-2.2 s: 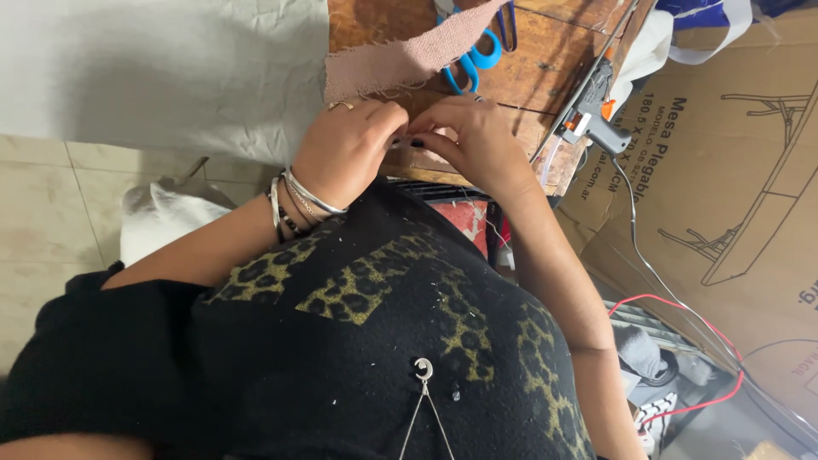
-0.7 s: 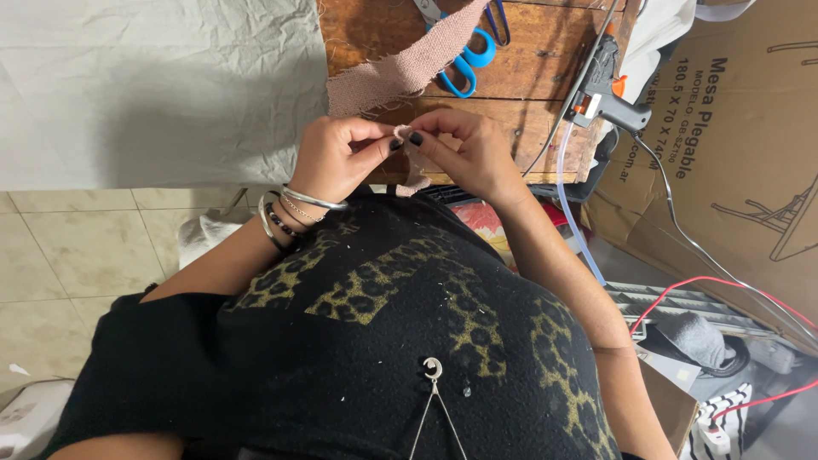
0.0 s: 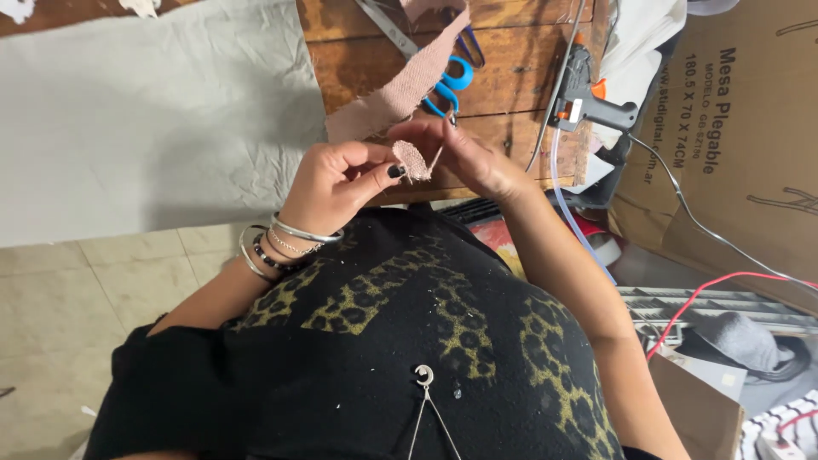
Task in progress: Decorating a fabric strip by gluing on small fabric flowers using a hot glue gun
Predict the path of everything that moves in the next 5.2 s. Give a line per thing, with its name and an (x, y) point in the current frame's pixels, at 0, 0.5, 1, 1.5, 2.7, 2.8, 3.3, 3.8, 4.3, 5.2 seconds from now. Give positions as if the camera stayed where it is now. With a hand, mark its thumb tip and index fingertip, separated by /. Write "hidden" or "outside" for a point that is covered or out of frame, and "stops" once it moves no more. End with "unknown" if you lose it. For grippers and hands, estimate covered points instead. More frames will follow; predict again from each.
small pink scalloped fabric piece: (414, 160) (410, 151) (412, 159) (407, 143) (416, 155) (418, 153) (426, 159) (425, 165) (427, 175) (430, 156)
left hand: (400, 167)/(401, 163) (394, 151)/(393, 148) (396, 159)/(394, 153) (391, 151)/(386, 147) (397, 155)/(399, 150) (393, 154)/(396, 149) (386, 150)/(387, 147) (408, 171)/(408, 164) (408, 162)/(407, 151) (409, 164)/(410, 153)
right hand: (442, 116)/(387, 130) (427, 158)/(422, 149) (421, 152)/(415, 149) (410, 164)/(415, 151) (415, 153)/(412, 166) (422, 146)/(413, 173) (443, 170)/(441, 159) (425, 164)/(430, 168) (432, 160)/(417, 174) (439, 172)/(445, 164)

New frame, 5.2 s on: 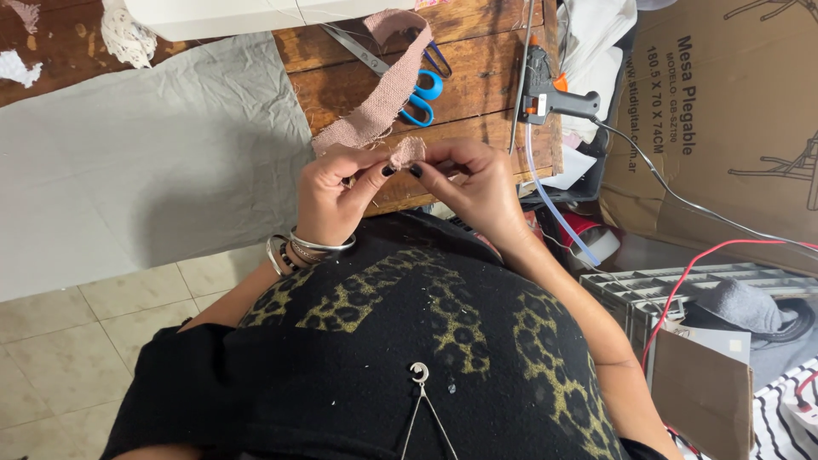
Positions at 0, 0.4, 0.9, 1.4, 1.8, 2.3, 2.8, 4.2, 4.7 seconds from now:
small pink scalloped fabric piece: (408, 155) (404, 156) (406, 148) (406, 156) (405, 168) (408, 159) (402, 154) (417, 175) (404, 147)
left hand: (389, 164)/(388, 153) (390, 158)/(391, 149) (387, 158)/(386, 151) (395, 161)/(390, 155) (405, 170)/(403, 159) (388, 155)/(385, 153) (395, 159)/(392, 152) (400, 165)/(397, 160) (386, 156)/(383, 150)
right hand: (418, 169)/(423, 161) (404, 168)/(407, 155) (419, 154)/(425, 148) (404, 163)/(403, 162) (405, 174)/(403, 171) (430, 156)/(403, 143) (413, 166)/(412, 167) (448, 141)/(417, 157) (414, 161)/(416, 154)

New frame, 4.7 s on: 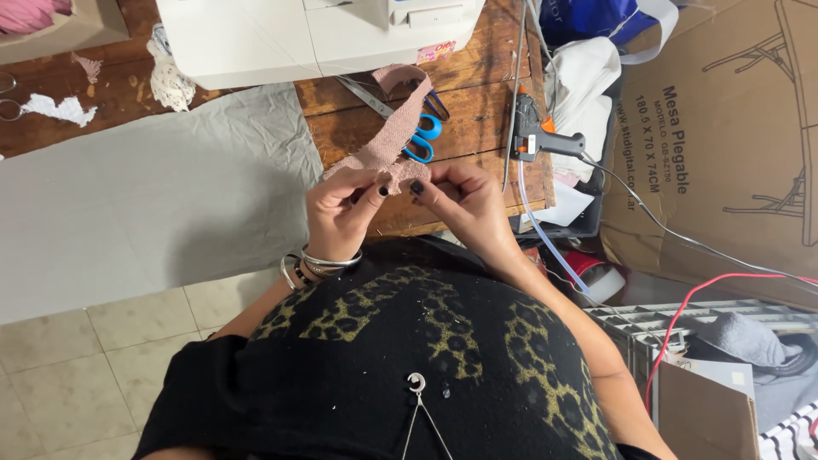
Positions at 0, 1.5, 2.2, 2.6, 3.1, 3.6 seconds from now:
small pink scalloped fabric piece: (405, 174) (435, 170) (491, 147) (492, 147) (489, 143) (481, 140)
black and orange hot glue gun: (534, 135) (568, 117) (553, 204) (541, 204) (548, 205) (553, 206)
left hand: (388, 181)/(386, 176) (416, 177)/(417, 174) (468, 153)/(467, 153) (468, 157)/(467, 157) (465, 158)/(460, 156) (458, 157)/(459, 147)
right hand: (414, 186)/(416, 181) (581, 154)/(587, 114) (533, 225)/(534, 213) (522, 220)/(527, 217) (535, 220)/(536, 225) (540, 220)/(544, 229)

